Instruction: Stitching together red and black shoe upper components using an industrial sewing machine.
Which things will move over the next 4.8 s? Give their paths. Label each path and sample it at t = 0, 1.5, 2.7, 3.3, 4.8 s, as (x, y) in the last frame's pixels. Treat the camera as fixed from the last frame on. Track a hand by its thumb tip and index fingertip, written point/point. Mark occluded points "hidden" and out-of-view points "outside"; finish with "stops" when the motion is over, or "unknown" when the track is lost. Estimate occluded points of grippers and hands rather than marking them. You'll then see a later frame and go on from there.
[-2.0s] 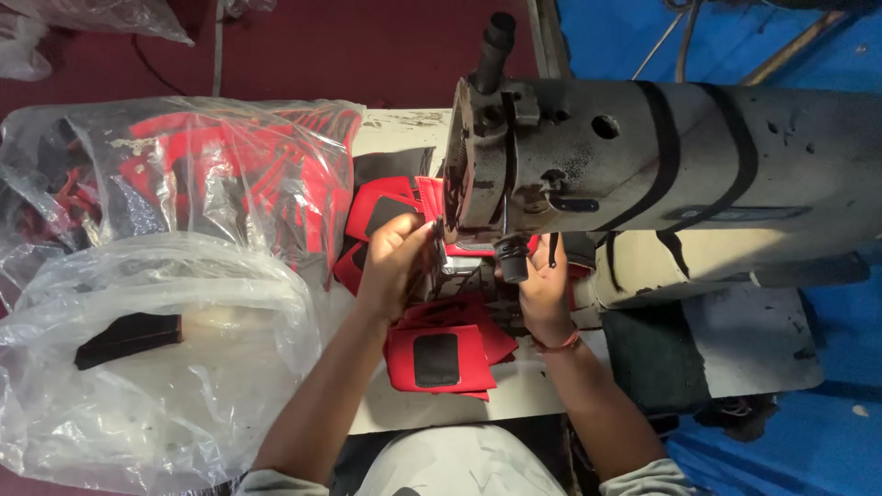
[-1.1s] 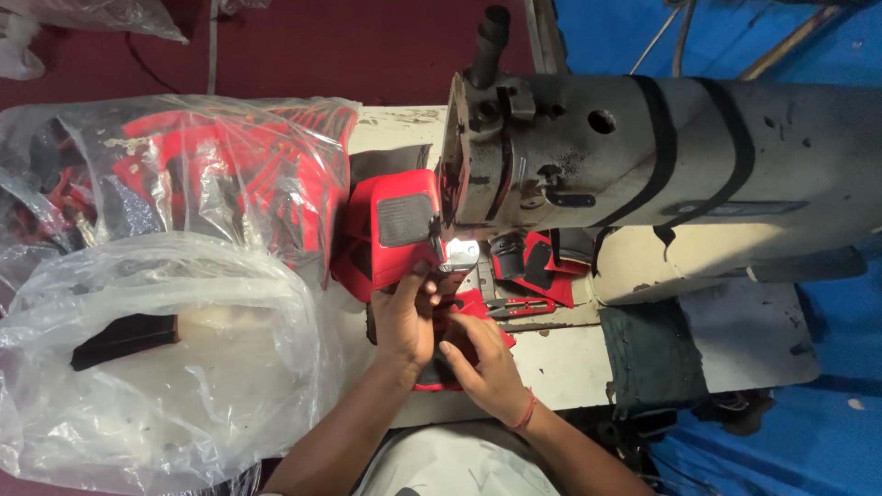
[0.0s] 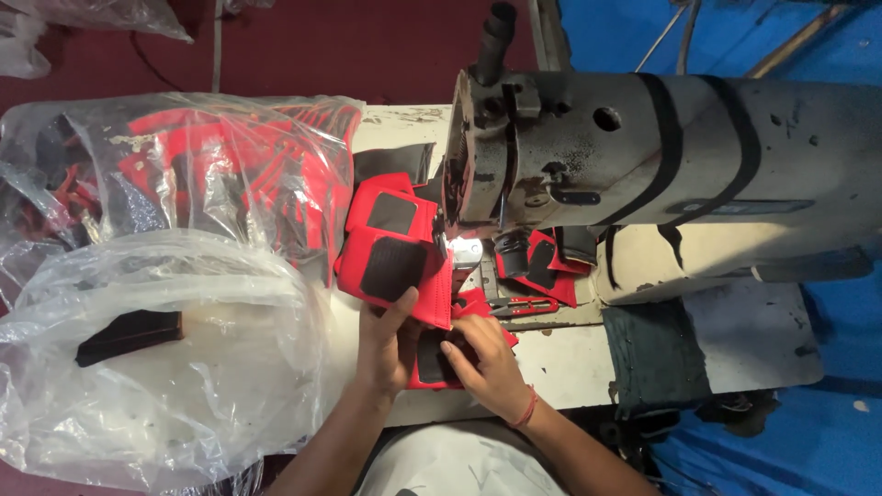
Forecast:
red shoe upper piece with black patch: (394, 270) (397, 261) (393, 232) (381, 206) (440, 347)
left hand: (413, 296)/(409, 271) (406, 276)/(394, 260) (417, 254)/(432, 255) (379, 223)/(378, 222) (477, 427)/(470, 401)
right hand: (446, 348)/(450, 329) (694, 298)/(746, 282) (870, 271)/outside unknown

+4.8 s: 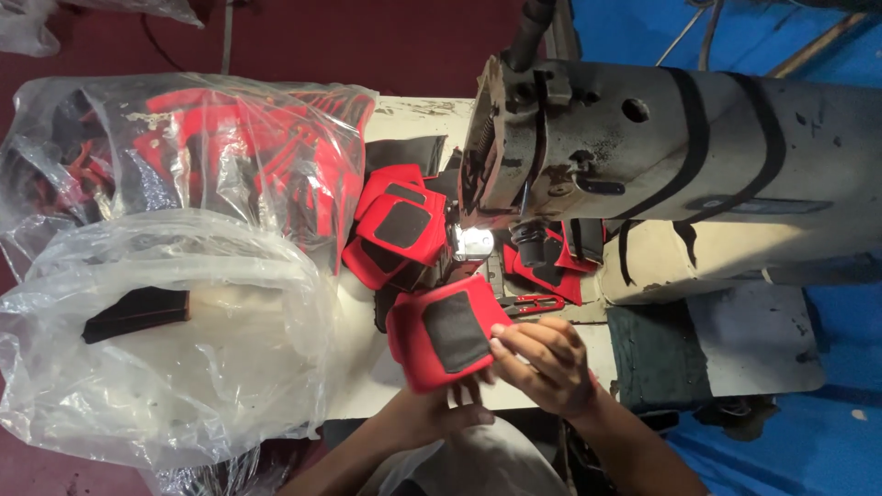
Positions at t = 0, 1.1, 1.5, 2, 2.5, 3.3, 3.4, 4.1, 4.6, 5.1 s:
red shoe upper piece with black patch: (452, 332) (401, 222) (401, 220) (397, 205) (397, 214) (399, 213) (394, 213) (390, 222) stops
red thread snips: (532, 304) (532, 304) (520, 309) (543, 277) (539, 281) (530, 290) stops
left hand: (485, 414)/(478, 389) (434, 248)/(441, 250) (428, 243)/(436, 248) (435, 247)/(430, 240) (428, 222)/(429, 203) (393, 246)/(405, 237) (398, 243)/(405, 237) (408, 248)/(409, 243) (426, 240)/(426, 237) (425, 239)/(421, 232)
right hand: (493, 349)/(494, 340) (520, 317)/(525, 295) (526, 317)/(524, 299) (548, 296)/(544, 276) (509, 237)/(514, 240) (521, 311)/(521, 285) stops

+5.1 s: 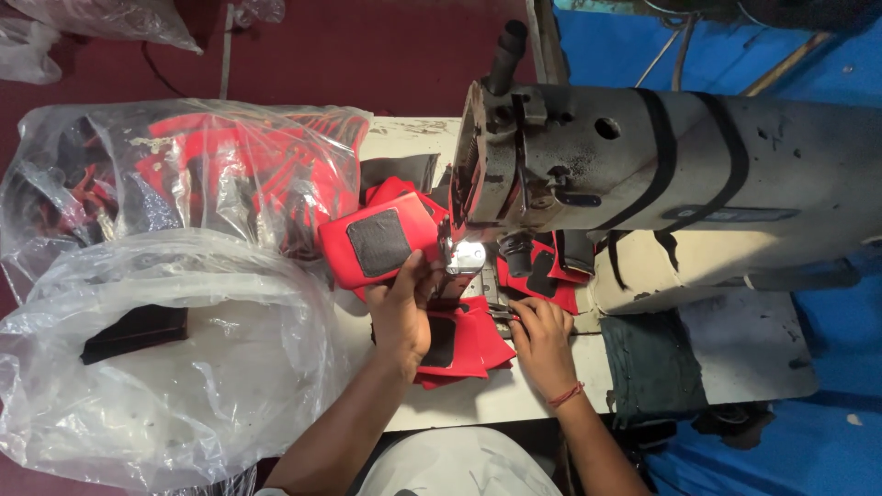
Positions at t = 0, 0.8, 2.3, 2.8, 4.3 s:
red shoe upper piece with black patch: (440, 342) (440, 342) (426, 329) (427, 319) (500, 296)
left hand: (416, 256)/(412, 249) (417, 250)/(424, 254) (411, 322)/(393, 278) (408, 308)/(395, 270) (449, 293)/(442, 270)
right hand: (513, 325)/(512, 304) (513, 325)/(513, 304) (459, 362)/(465, 307) (458, 349)/(462, 297) (536, 307)/(547, 264)

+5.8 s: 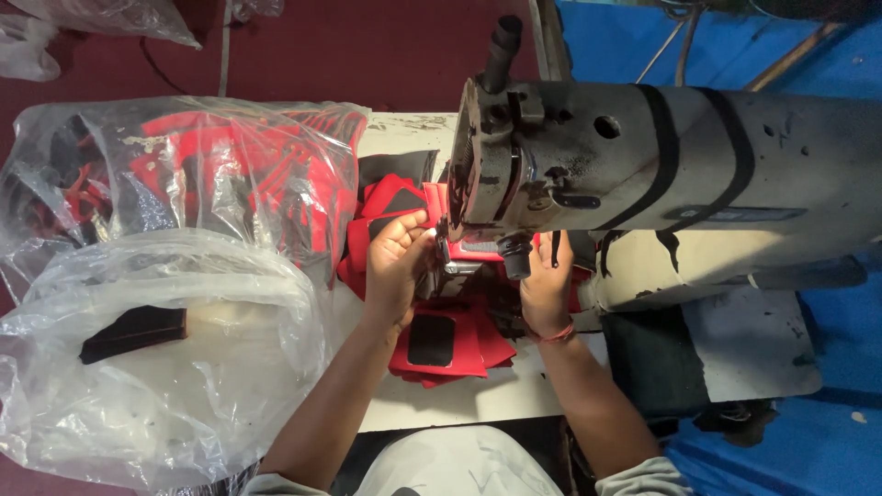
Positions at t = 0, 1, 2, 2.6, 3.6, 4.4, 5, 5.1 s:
red shoe upper piece with black patch: (471, 237) (413, 217) (412, 225) (413, 226) (399, 281) (395, 234) (377, 254) (400, 308)
left hand: (429, 235)/(430, 214) (421, 273)/(419, 255) (388, 263)/(409, 265) (398, 238)/(416, 229) (418, 301)/(416, 282) (411, 252)/(417, 243) (364, 283)/(353, 258) (396, 344)/(375, 312)
right hand: (527, 241)/(533, 239) (469, 331)/(474, 301) (451, 354)/(449, 338) (453, 354)/(449, 340) (452, 357)/(447, 340) (452, 355)/(449, 341) (459, 357)/(459, 341) (474, 356)/(472, 333)

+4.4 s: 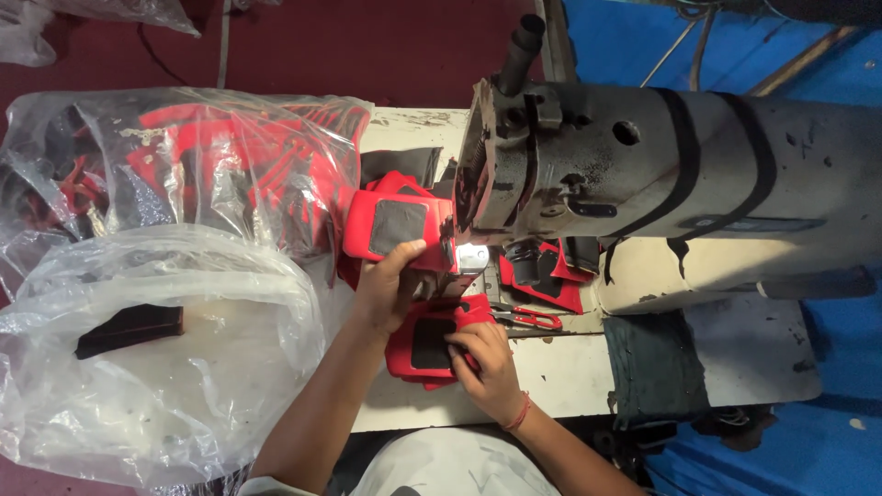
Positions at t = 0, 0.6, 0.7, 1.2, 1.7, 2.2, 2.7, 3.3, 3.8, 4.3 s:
red shoe upper piece with black patch: (398, 229) (379, 249) (402, 304) (502, 300) (500, 300) (502, 270) (479, 240) (418, 208) (415, 214) (414, 224)
left hand: (415, 248)/(421, 239) (366, 278)/(355, 252) (397, 341)/(376, 308) (443, 295)/(443, 289) (442, 293)/(440, 286) (440, 274)/(435, 271) (436, 243)/(431, 233) (426, 264)/(430, 252) (424, 260)/(426, 265) (366, 255)/(403, 262)
right hand: (453, 353)/(450, 338) (460, 356)/(461, 340) (477, 355)/(476, 332) (534, 327)/(556, 280) (526, 330)/(555, 278) (529, 290)/(553, 241) (526, 254)/(540, 223) (471, 332)/(490, 289) (448, 347)/(454, 322) (449, 350)/(450, 332)

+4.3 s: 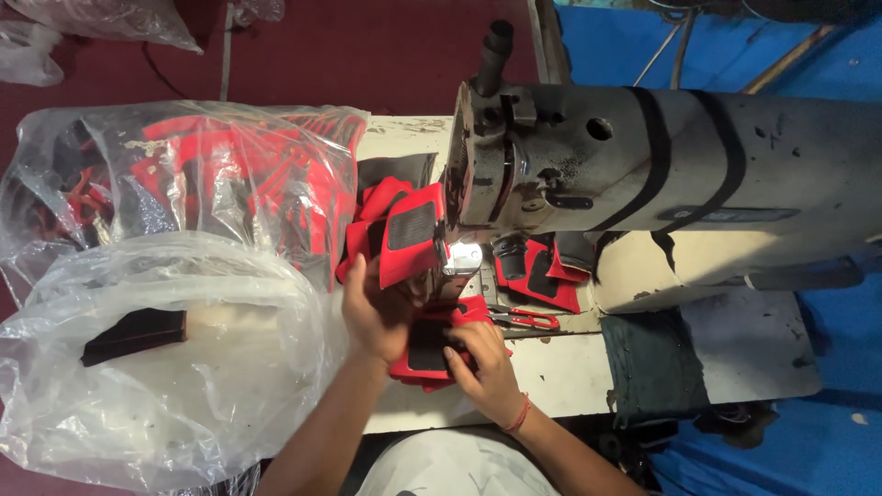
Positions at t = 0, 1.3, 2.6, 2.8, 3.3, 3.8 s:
red shoe upper piece with black patch: (412, 229) (397, 279) (394, 241) (396, 239) (399, 234) (397, 230)
left hand: (366, 260)/(402, 266) (403, 295)/(405, 276) (416, 253)/(422, 249) (416, 248)/(426, 241) (427, 252)/(441, 252) (383, 249)/(373, 244)
right hand: (449, 352)/(450, 334) (448, 354)/(449, 335) (703, 293)/(743, 284) (799, 294)/(821, 276) unknown

